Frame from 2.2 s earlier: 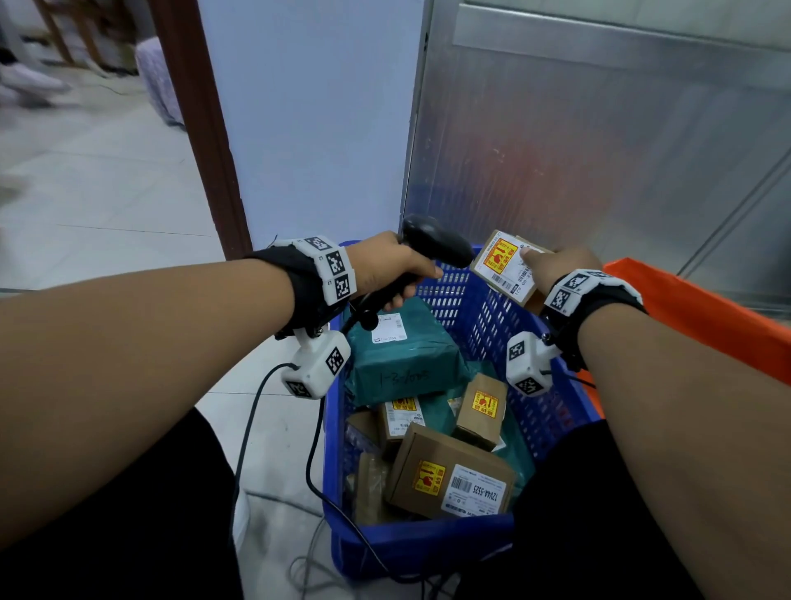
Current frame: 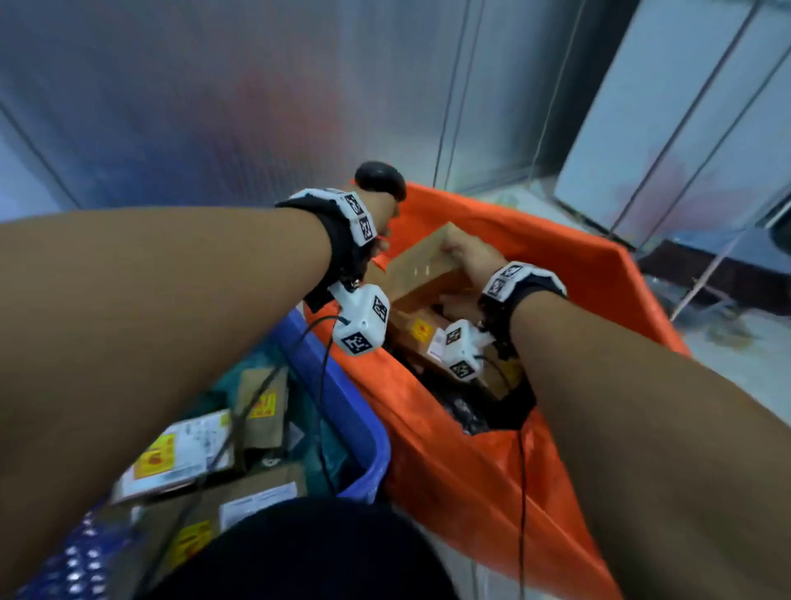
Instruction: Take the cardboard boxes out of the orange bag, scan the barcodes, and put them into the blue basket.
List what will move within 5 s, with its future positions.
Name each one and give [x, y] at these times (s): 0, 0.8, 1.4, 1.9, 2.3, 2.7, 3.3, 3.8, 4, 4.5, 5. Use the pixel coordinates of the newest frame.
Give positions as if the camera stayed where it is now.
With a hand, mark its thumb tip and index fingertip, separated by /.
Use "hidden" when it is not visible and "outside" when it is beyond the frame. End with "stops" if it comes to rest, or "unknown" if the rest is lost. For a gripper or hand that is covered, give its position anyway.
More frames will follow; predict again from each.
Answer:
black handheld barcode scanner: [378, 192] outside outside outside outside outside outside outside outside outside outside
small cardboard box with white label: [420, 266] outside outside [50, 265] [128, 234] [137, 238] [136, 255] [143, 258] [148, 258] [154, 254] [156, 254]
left hand: [392, 208]/[396, 218] outside outside outside outside outside outside outside outside outside outside
right hand: [435, 250]/[438, 259] outside outside/[52, 171] [64, 238]/[121, 232] [152, 224]/[204, 206] [163, 226]/[210, 213] [171, 240]/[190, 235] [174, 243]/[195, 237] [185, 242]/[201, 236] stops

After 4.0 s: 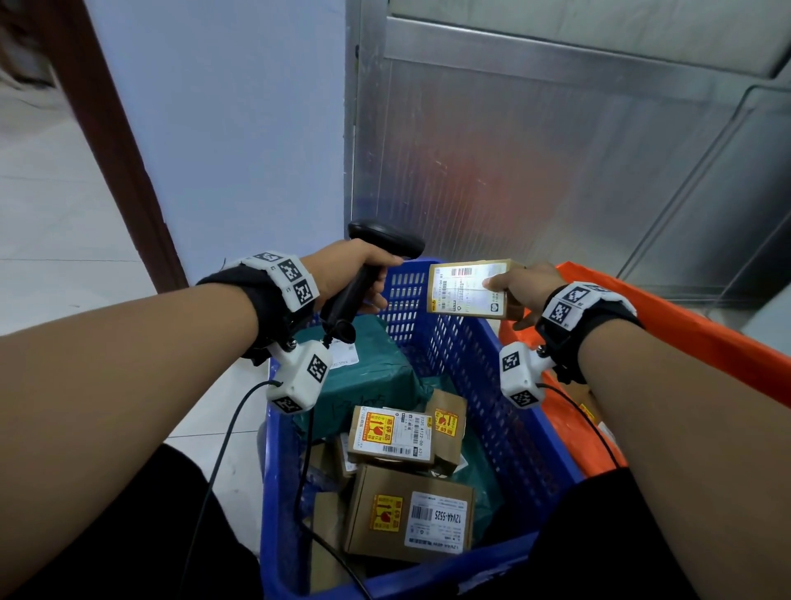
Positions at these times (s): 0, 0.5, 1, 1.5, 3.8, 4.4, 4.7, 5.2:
black handheld barcode scanner: [374, 255] [379, 250] [382, 253] [381, 250] [563, 330] [565, 282] [541, 174] [371, 102]
small cardboard box with white label: [473, 289] [477, 288] [480, 288] [474, 289] hidden hidden [374, 501] [374, 501]
taped cardboard box with white label: hidden hidden hidden hidden [567, 371] [588, 328] [597, 230] [442, 176]
left hand: [400, 262]/[384, 276] [406, 254]/[390, 269] [408, 255]/[394, 270] [406, 255]/[392, 270] [568, 341]/[546, 340] [583, 291]/[561, 294] [590, 173]/[533, 193] [439, 98]/[392, 131]
right hand: [493, 285]/[498, 283] [494, 283]/[502, 286] [495, 283]/[502, 286] [488, 283]/[495, 286] [561, 399]/[590, 369] [595, 354]/[616, 339] [635, 241]/[633, 232] [481, 206]/[483, 202]

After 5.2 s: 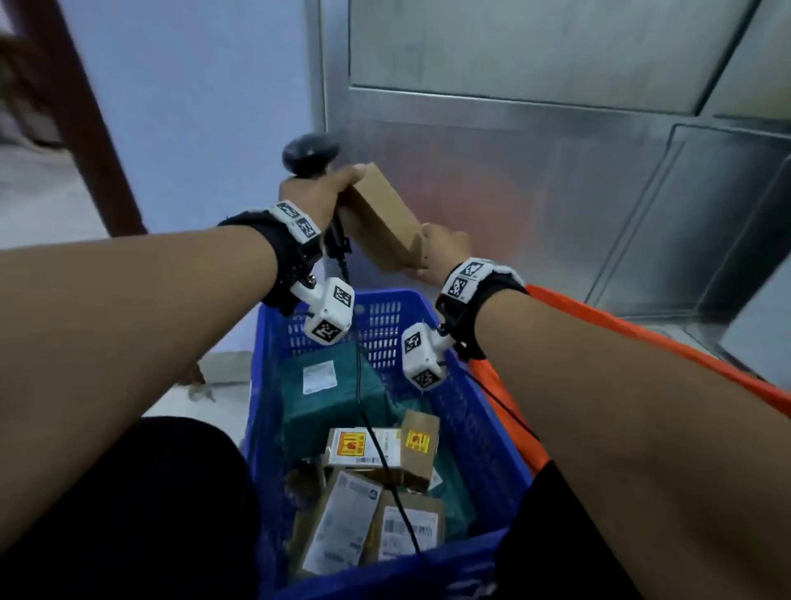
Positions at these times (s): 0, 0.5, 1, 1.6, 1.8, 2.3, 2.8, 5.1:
black handheld barcode scanner: [314, 167] [278, 254] [262, 229] [271, 206] [312, 203] [323, 213] [327, 215] [523, 361]
taped cardboard box with white label: [382, 219] [345, 244] [331, 244] [366, 217] [378, 224] [390, 227] [397, 236] hidden
left hand: [365, 162]/[338, 186] [301, 221]/[320, 237] [292, 207]/[305, 223] [302, 219]/[302, 222] [334, 219]/[336, 225] [345, 231]/[344, 235] [347, 237]/[350, 241] [539, 375]/[536, 377]
right hand: [419, 242]/[424, 238] [380, 239]/[381, 236] [355, 266]/[369, 243] [342, 239]/[373, 242] [358, 248]/[376, 248] [369, 248]/[392, 257] [380, 259]/[397, 265] [549, 465]/[579, 432]

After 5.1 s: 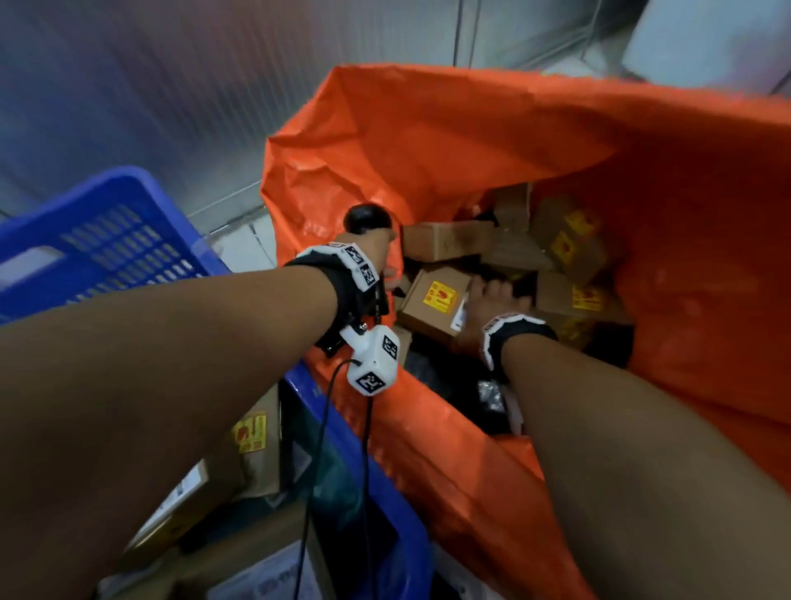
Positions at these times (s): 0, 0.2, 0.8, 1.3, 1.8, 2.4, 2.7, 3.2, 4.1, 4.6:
black handheld barcode scanner: [367, 225] [325, 113] hidden hidden hidden hidden hidden hidden hidden hidden
flat cardboard box labeled 12V4A-5525: [440, 304] [432, 233] hidden hidden hidden outside outside hidden outside outside
left hand: [399, 236]/[393, 244] [372, 134]/[369, 158] unknown
right hand: [455, 343]/[483, 279] [462, 286]/[490, 204] unknown

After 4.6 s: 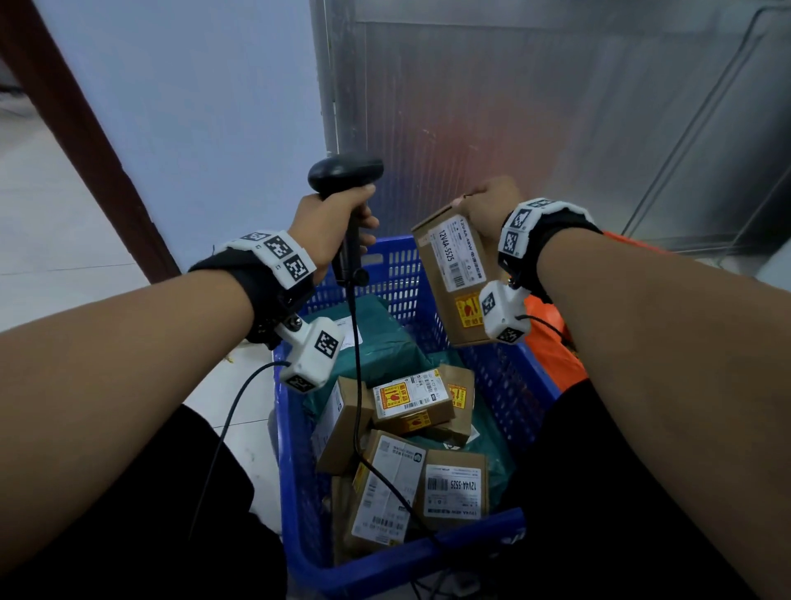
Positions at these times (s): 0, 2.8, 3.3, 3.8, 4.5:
black handheld barcode scanner: [346, 192] hidden hidden [426, 111] [328, 199]
flat cardboard box labeled 12V4A-5525: [460, 272] hidden hidden [424, 321] [424, 321]
small cardboard box with fragile sticker: hidden hidden hidden [464, 141] [386, 183]

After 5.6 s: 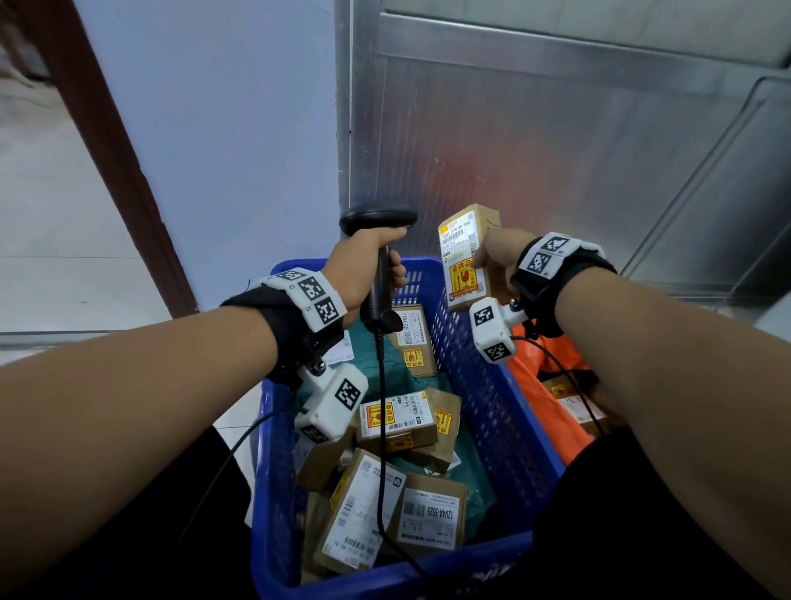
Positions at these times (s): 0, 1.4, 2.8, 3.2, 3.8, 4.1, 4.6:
black handheld barcode scanner: [377, 238] [397, 244] [573, 391] [578, 387] [646, 260] [531, 151] [336, 207]
small cardboard box with fragile sticker: [471, 256] [451, 292] hidden hidden [446, 367] stops
small brown box with shipping label: hidden hidden [568, 425] [579, 417] [642, 295] [557, 188] [387, 219]
left hand: [405, 232]/[399, 259] [424, 243]/[419, 267] [596, 410]/[575, 414] [597, 402]/[582, 409] [678, 278]/[651, 290] [572, 173]/[544, 186] [363, 214]/[357, 230]
right hand: [470, 269]/[479, 260] [466, 290]/[474, 295] [568, 412]/[559, 427] [583, 407]/[567, 413] [662, 295]/[647, 287] [572, 191]/[567, 198] [377, 244]/[379, 233]

